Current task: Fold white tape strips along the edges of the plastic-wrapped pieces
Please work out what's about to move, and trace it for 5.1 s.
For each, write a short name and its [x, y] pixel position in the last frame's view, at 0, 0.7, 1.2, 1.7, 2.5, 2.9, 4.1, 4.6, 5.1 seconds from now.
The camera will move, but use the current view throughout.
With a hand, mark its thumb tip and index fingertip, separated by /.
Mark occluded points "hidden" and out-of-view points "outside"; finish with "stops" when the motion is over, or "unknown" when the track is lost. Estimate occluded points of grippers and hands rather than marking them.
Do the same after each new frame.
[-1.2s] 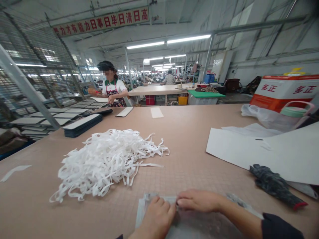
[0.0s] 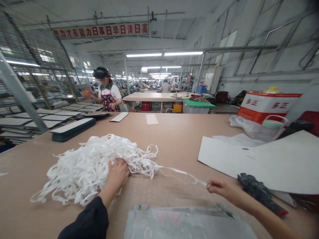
white tape strip: [184, 173] [207, 177] [214, 191] [216, 190] [214, 209] [202, 205] [190, 222] [190, 219] [189, 219]
left hand: [128, 171]/[128, 164] [175, 180]/[177, 169] [163, 164]/[168, 156] [196, 197]/[199, 185] [198, 181]/[198, 192] [189, 179]/[189, 173] [143, 214]/[143, 219] [143, 212]/[143, 217] [143, 212]/[142, 216]
right hand: [210, 187]/[210, 192] [230, 174]/[223, 174] [248, 167]/[243, 164] [239, 166]/[231, 162] [200, 183]/[195, 178] [196, 185]/[192, 185] unknown

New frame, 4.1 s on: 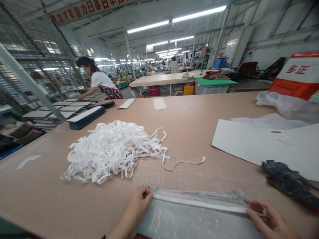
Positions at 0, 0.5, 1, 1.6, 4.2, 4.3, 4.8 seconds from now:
white tape strip: [199, 204] [199, 201] [199, 201] [198, 199] [200, 196] [207, 195] [205, 196]
patterned fabric piece with translucent backing: [194, 222] [194, 222] [194, 222] [194, 222] [194, 222] [194, 222] outside
left hand: [151, 194]/[151, 199] [151, 193]/[151, 197] [151, 193]/[150, 196] [150, 202]/[163, 193] unknown

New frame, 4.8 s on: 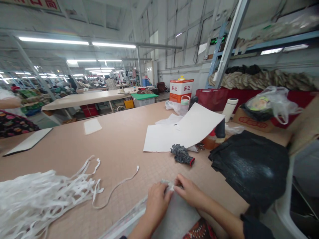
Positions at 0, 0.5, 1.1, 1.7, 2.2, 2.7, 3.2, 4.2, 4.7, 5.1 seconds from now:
white tape strip: [137, 216] [140, 215] [141, 215] [137, 217] [131, 222] [141, 212] [138, 216] [125, 231] [128, 230] [139, 223]
patterned fabric piece with translucent backing: [170, 222] [174, 223] [177, 223] [174, 223] [168, 229] [153, 238] outside outside outside outside
left hand: [170, 192]/[169, 189] [169, 195]/[172, 189] [168, 195]/[172, 188] [166, 194]/[170, 192] [162, 204]/[166, 201] [135, 218]/[140, 218] [131, 221]/[136, 223] outside outside outside
right hand: [177, 188]/[176, 186] [177, 186]/[171, 180] [173, 183]/[172, 183] [174, 181]/[171, 182] [174, 199]/[168, 198] [164, 197]/[164, 201] [153, 203]/[152, 207] [138, 224]/[134, 226] [150, 217]/[147, 224] outside

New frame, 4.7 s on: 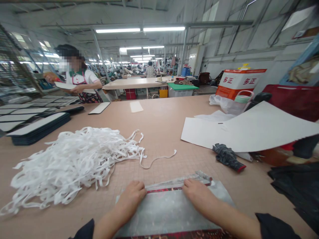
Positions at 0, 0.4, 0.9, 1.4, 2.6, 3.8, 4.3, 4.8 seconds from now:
white tape strip: [167, 190] [177, 189] [172, 191] [172, 191] hidden [168, 190] [178, 201] hidden
patterned fabric piece with translucent backing: [167, 213] [159, 217] [156, 224] [160, 219] [158, 218] [169, 212] [176, 217] hidden
patterned fabric piece with translucent backing: hidden hidden hidden hidden hidden hidden [176, 192] [175, 212]
left hand: [144, 194]/[144, 197] [139, 203]/[142, 200] [128, 206]/[133, 204] [126, 207]/[129, 198] [128, 204]/[133, 198] [132, 194]/[135, 195] [147, 200]/[150, 199] outside/[160, 238]
right hand: [186, 190]/[183, 194] [160, 200]/[158, 201] [136, 203]/[135, 203] [140, 194]/[137, 196] [133, 191]/[130, 194] [203, 192]/[199, 194] [217, 205]/[210, 205] [185, 191]/[180, 191]

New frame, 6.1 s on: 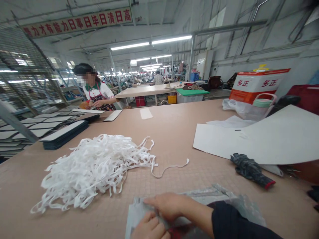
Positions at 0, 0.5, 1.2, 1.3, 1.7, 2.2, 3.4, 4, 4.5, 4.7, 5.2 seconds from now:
white tape strip: [165, 169] [164, 170] [169, 171] [170, 171] [159, 199] [181, 211] [184, 204] [184, 200] [184, 200] [183, 200] [186, 200]
right hand: [161, 217]/[144, 209] [182, 167]/[179, 169] [172, 196]/[173, 194] [173, 193]/[174, 194] [174, 238]/outside [220, 217]/[225, 222] [221, 200]/[221, 203] [222, 198]/[223, 202] [223, 197]/[222, 200] stops

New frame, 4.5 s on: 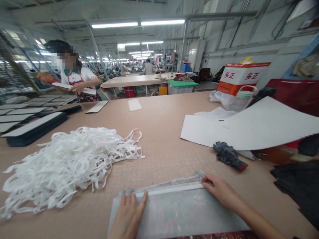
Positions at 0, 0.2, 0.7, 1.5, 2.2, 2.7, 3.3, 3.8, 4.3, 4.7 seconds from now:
white tape strip: [169, 189] [169, 189] [172, 188] [177, 182] [162, 189] [169, 188] [183, 182] [177, 183] [174, 185] [173, 185]
patterned fabric piece with translucent backing: [177, 214] [177, 214] [177, 214] [177, 214] [177, 214] [177, 214] [187, 202] [194, 203] [194, 206] [190, 206]
left hand: [133, 207]/[146, 193] [135, 206]/[146, 192] [144, 202]/[156, 191] [171, 197]/[180, 189] [173, 198]/[182, 189] unknown
right hand: [205, 183]/[204, 186] [205, 182]/[204, 185] [206, 182]/[204, 184] [216, 181]/[211, 180] [203, 187]/[197, 187] [223, 193]/[211, 189] [222, 185]/[218, 186] [220, 178]/[218, 175] [217, 180]/[215, 179] [216, 183]/[213, 181]

